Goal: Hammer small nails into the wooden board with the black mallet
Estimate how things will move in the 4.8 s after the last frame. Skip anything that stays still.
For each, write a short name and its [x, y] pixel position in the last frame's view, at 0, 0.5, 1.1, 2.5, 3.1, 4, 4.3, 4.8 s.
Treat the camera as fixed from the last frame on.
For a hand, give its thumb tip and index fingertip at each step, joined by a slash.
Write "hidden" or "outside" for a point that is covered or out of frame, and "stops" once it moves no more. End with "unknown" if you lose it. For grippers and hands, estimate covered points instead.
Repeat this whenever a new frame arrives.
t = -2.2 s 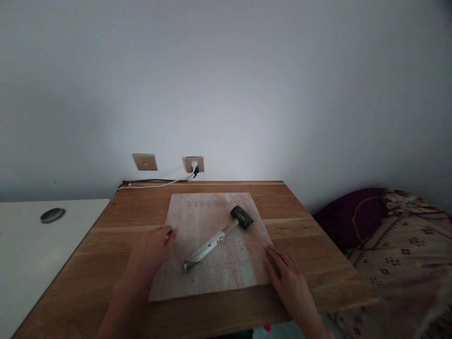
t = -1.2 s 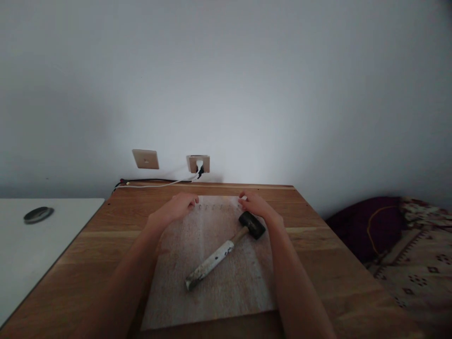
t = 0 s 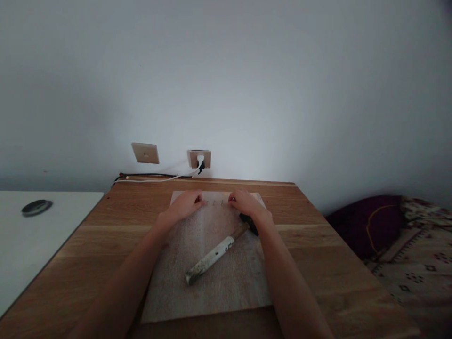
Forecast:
bunch of small nails: [217, 202] hidden hidden [200, 195] [191, 190] [210, 233] [218, 249] [218, 249]
left hand: [204, 203]/[199, 205] [203, 195]/[204, 200] [209, 196]/[207, 201] [206, 186]/[206, 185] [191, 182]/[193, 176] [222, 221]/[223, 223] [224, 214]/[220, 212] [179, 270]/[190, 264]
right hand: [232, 202]/[229, 204] [223, 200]/[222, 201] [214, 202]/[215, 203] [206, 200]/[196, 201] [213, 207]/[202, 219] [225, 197]/[219, 185] [231, 191]/[226, 185] [281, 254]/[275, 242]

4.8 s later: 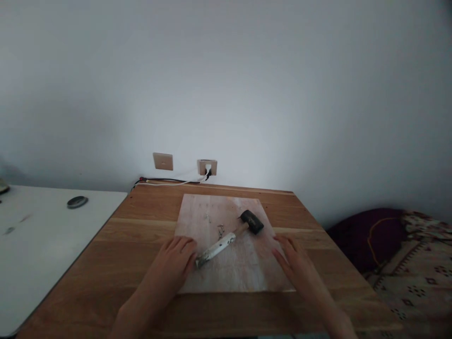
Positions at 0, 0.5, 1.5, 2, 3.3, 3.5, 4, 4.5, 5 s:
black mallet: [234, 235] [234, 235] [234, 235] [234, 235] [259, 259] [257, 265] [269, 263] [272, 254] [274, 256]
pale wooden board: [225, 237] [201, 234] [199, 243] [220, 252] stops
left hand: [191, 254]/[199, 251] [157, 259]/[160, 255] [139, 291]/[156, 274] [168, 259]/[195, 233] [210, 241]/[220, 240] [204, 235]/[212, 235] [220, 231]/[225, 232] [246, 214]/[250, 214] [248, 214]/[252, 214]
right hand: [276, 248]/[271, 239] [252, 278]/[251, 258] [256, 276]/[254, 262] [245, 277]/[238, 258] [257, 277]/[252, 267] [257, 293]/[251, 286] [269, 279]/[265, 253] [270, 260]/[269, 245] [270, 257]/[271, 247]

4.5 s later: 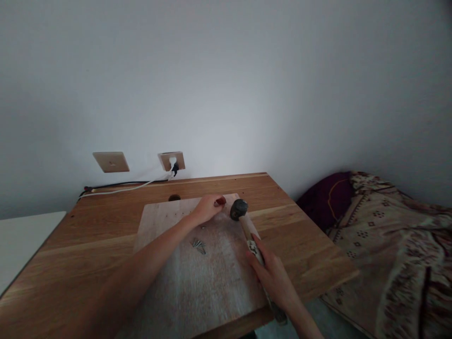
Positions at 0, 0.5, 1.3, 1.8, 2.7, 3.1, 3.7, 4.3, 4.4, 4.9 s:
black mallet: [251, 243] [251, 240] [247, 232] [240, 227] [242, 236] [246, 236] [246, 236] [235, 228] [234, 230] [237, 240]
left hand: [221, 206]/[225, 205] [224, 206]/[227, 205] [224, 208]/[229, 201] [225, 208]/[230, 198] [201, 229]/[201, 231] [213, 208]/[215, 211] [217, 208]/[218, 213] [215, 209]/[221, 195] [213, 209]/[220, 195] [192, 242]/[194, 240]
right hand: [249, 251]/[247, 234] [249, 248]/[249, 235] [245, 234]/[248, 242] [239, 230]/[239, 234] [241, 235]/[244, 244] [242, 234]/[244, 243] [241, 234]/[243, 244] [231, 228]/[235, 239] [229, 230]/[232, 239] [234, 242]/[235, 252]

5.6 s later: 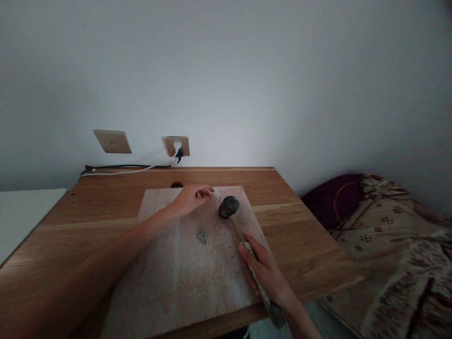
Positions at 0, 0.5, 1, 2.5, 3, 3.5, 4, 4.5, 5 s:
black mallet: [245, 246] [244, 244] [233, 223] [234, 243] [234, 242] [218, 223] [224, 235] [230, 242] [228, 241]
left hand: [206, 199]/[212, 195] [209, 199]/[213, 199] [208, 201]/[214, 193] [200, 198]/[203, 198] [200, 201]/[204, 201] [200, 201]/[206, 192] [198, 208]/[200, 201] [195, 220]/[200, 221] [187, 203]/[192, 203]
right hand: [239, 244]/[235, 238] [238, 244]/[236, 248] [227, 223]/[227, 230] [228, 243]/[229, 233] [228, 243]/[229, 233] [212, 224]/[214, 229] [219, 234]/[217, 237] [223, 241]/[224, 233] [222, 241]/[222, 237]

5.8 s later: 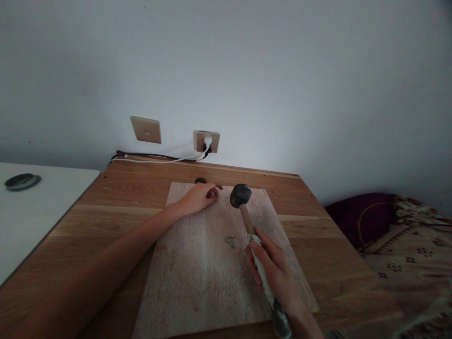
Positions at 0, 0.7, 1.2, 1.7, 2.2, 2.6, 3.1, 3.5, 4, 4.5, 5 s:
black mallet: [254, 239] [237, 230] [240, 232] [257, 247] [244, 231] [253, 243] [245, 231] [255, 243] [259, 255] stops
small metal nail: hidden hidden hidden hidden hidden hidden hidden hidden hidden [225, 199] [210, 194]
left hand: [216, 199]/[222, 191] [212, 200]/[222, 190] [213, 199]/[223, 190] [216, 200]/[222, 193] [215, 199]/[223, 191] [214, 200]/[222, 191] [215, 199]/[223, 191] [214, 200]/[221, 189] [230, 235]/[235, 235] [223, 207]/[229, 209] [207, 197]/[212, 198]
right hand: [249, 239]/[245, 240] [232, 229]/[231, 238] [235, 231]/[234, 241] [250, 245]/[247, 239] [237, 230]/[235, 224] [244, 243]/[244, 235] [237, 231]/[234, 228] [247, 242]/[246, 235] [252, 254]/[250, 246] stops

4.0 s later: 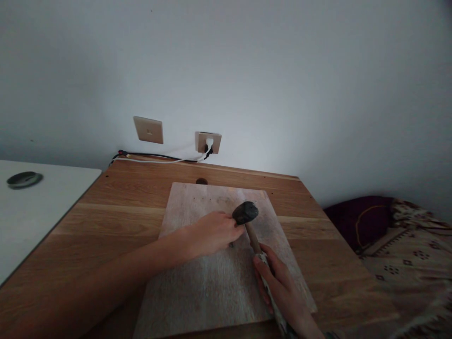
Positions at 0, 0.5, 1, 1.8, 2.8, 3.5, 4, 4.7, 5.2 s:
black mallet: [259, 255] [260, 256] [260, 256] [259, 255] [241, 238] [254, 249] [264, 258] [267, 254] [227, 226]
small metal nail: hidden [226, 200] [211, 194] [213, 196] [212, 196] hidden hidden hidden hidden
left hand: [231, 235]/[236, 235] [224, 207]/[230, 210] [208, 198]/[213, 199] [209, 199]/[215, 194] [208, 199]/[216, 191] [237, 248]/[240, 255] [209, 193]/[213, 194] [201, 198]/[206, 195] [200, 198]/[207, 188]
right hand: [253, 255]/[251, 247] [254, 255]/[251, 246] [253, 255]/[251, 246] [252, 252]/[248, 248] [234, 237]/[232, 228] unknown

